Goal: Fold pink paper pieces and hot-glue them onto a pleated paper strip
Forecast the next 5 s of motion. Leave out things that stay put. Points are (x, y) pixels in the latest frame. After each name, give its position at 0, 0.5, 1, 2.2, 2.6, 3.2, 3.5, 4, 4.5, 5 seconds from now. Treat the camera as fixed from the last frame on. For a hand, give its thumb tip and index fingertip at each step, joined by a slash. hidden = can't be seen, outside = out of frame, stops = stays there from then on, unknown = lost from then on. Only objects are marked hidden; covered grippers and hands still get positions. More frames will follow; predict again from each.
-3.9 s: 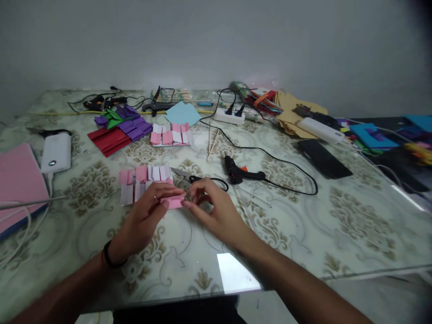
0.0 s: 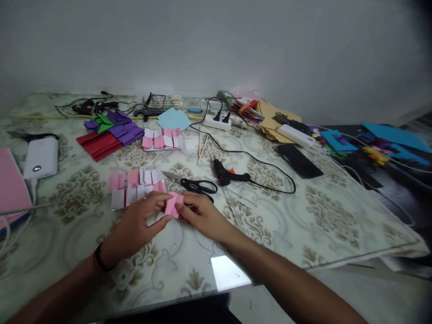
small folded pink paper piece: (173, 204) (166, 202) (160, 198) (164, 203) stops
black hot glue gun with orange trigger: (225, 175) (225, 175) (225, 177) (201, 200) (198, 204) (199, 200) (201, 198) (202, 194) (198, 200) (225, 171)
left hand: (171, 213)/(174, 198) (161, 202)/(159, 196) (151, 200)/(165, 197) (159, 210)/(169, 196) (157, 209)/(168, 196) (158, 209)/(168, 196) (157, 207)/(169, 195) (157, 206)/(167, 196) (156, 205)/(167, 197) (155, 202)/(159, 195)
right hand: (173, 204)/(183, 218) (198, 189)/(197, 196) (235, 183)/(227, 173) (189, 211)/(198, 210) (186, 215)/(201, 213) (186, 209)/(199, 210) (188, 207)/(199, 208) (188, 203)/(196, 204) (186, 209)/(197, 209) (217, 180)/(223, 178)

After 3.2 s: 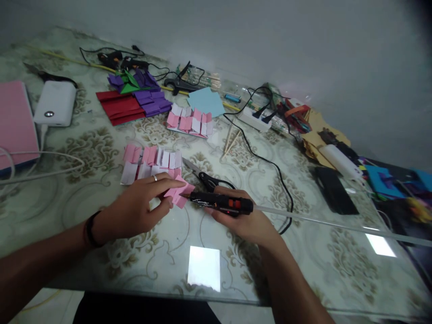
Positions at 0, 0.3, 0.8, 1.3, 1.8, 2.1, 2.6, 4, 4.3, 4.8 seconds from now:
small folded pink paper piece: (180, 193) (179, 193) (179, 192) (179, 194) (179, 193) (180, 194) (181, 195) (183, 203) (182, 208) (181, 210)
black hot glue gun with orange trigger: (223, 202) (224, 200) (226, 196) (221, 201) (259, 177) (269, 175) (256, 177) stops
left hand: (171, 197)/(185, 185) (171, 195)/(187, 185) (170, 193)/(183, 185) (170, 192)/(183, 186) (170, 189)/(175, 181) (169, 189)/(174, 187) (168, 189)/(175, 189) (180, 201)/(177, 205) (177, 204)/(176, 208) (174, 205)/(177, 209)
right hand: (203, 207)/(217, 212) (205, 205)/(216, 209) (207, 201)/(214, 204) (204, 207)/(214, 209) (245, 184)/(250, 183) (261, 183)/(263, 174) (197, 202)/(195, 183) (193, 203)/(188, 205) (190, 206)/(188, 206) (189, 208)/(187, 209)

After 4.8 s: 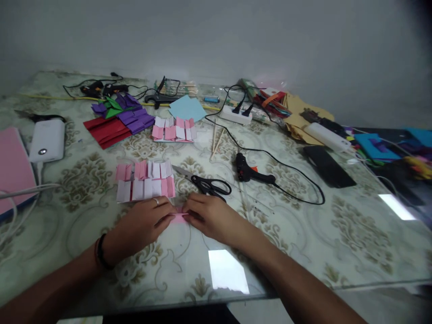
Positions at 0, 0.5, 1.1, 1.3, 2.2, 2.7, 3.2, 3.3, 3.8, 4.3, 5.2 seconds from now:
left hand: (172, 214)/(175, 218) (172, 213)/(181, 212) (172, 212)/(178, 212) (170, 212)/(178, 212) (171, 211)/(177, 211) (172, 212)/(177, 214) (168, 208)/(174, 207) (154, 195)/(163, 193) (140, 186)/(155, 185) (142, 181)/(145, 188) (143, 187)/(140, 191)

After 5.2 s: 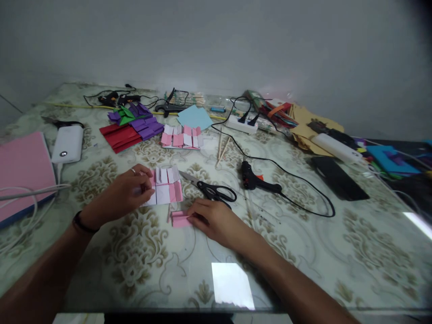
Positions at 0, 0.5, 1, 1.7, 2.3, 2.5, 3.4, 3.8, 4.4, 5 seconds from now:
small folded pink paper piece: (181, 219) (181, 220) (182, 215) (180, 206) (179, 204) (178, 201) (163, 178) (125, 152) (137, 167) (136, 167)
pink and white pleated paper strip: (155, 186) (155, 186) (156, 189) (157, 222) stops
left hand: (152, 189)/(149, 193) (154, 191)/(152, 192) (148, 191)/(151, 194) (170, 209)/(168, 214) (171, 203)/(173, 208) (170, 200)/(171, 206) (153, 180)/(151, 184) (119, 156)/(118, 156) (130, 168)/(130, 168) (148, 176)/(151, 172)
right hand: (189, 218)/(187, 219) (188, 220)/(189, 219) (188, 217)/(187, 217) (191, 207)/(189, 208) (195, 200)/(192, 203) (202, 193)/(201, 200) (238, 167)/(238, 172) (286, 149)/(277, 161) (248, 180)/(249, 170) (257, 188)/(254, 177)

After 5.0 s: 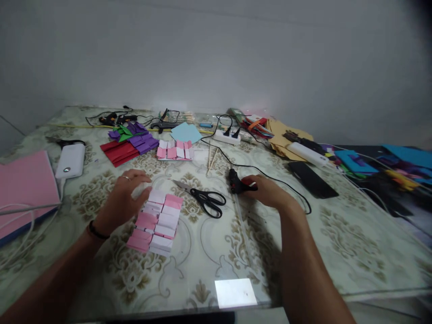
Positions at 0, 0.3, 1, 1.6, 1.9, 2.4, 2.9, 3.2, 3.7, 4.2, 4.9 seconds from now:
black hot glue gun with orange trigger: (237, 184) (240, 174) (195, 196) (190, 213) (190, 215) (190, 215) (190, 217) (190, 220) (194, 221) (199, 219) (202, 213)
left hand: (148, 185)/(149, 182) (163, 208)/(167, 198) (160, 239)/(164, 230) (160, 242)/(169, 226) (160, 244)/(170, 226) (160, 244)/(169, 225) (159, 243)/(169, 225) (159, 243)/(169, 225) (159, 242)/(169, 226) (159, 241)/(167, 227) (157, 243)/(165, 229)
right hand: (245, 193)/(241, 183) (243, 183)/(241, 172) (192, 206)/(190, 206) (185, 219)/(190, 221) (186, 222)/(193, 224) (188, 223)/(195, 224) (186, 223)/(195, 224) (188, 226)/(195, 226) (192, 227)/(198, 226) (201, 226)/(204, 225) (206, 221)/(209, 220)

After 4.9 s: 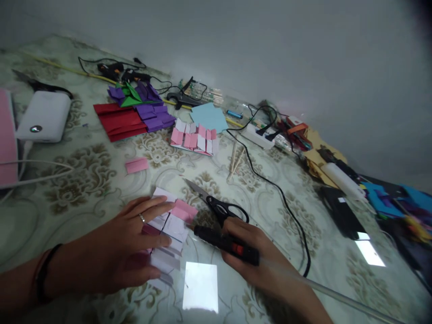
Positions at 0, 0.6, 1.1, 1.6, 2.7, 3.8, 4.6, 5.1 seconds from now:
small folded pink paper piece: (136, 166) (136, 166) (136, 166) (136, 166) (136, 166) (136, 166) (185, 204) (179, 218)
black hot glue gun with orange trigger: (228, 245) (217, 237) (210, 235) (216, 237) (226, 238) (287, 202) (314, 219) (314, 219)
left hand: (152, 267)/(166, 247) (153, 273)/(167, 249) (151, 272)/(166, 248) (152, 266)/(168, 246) (152, 264)/(169, 245) (129, 172)/(130, 154) (186, 215)/(184, 218) (170, 207)/(173, 197)
right hand: (224, 248)/(231, 251) (205, 237)/(214, 242) (202, 235)/(210, 240) (207, 239)/(212, 242) (216, 239)/(224, 244) (278, 210)/(279, 204) (213, 243)/(213, 214) (204, 237)/(200, 234)

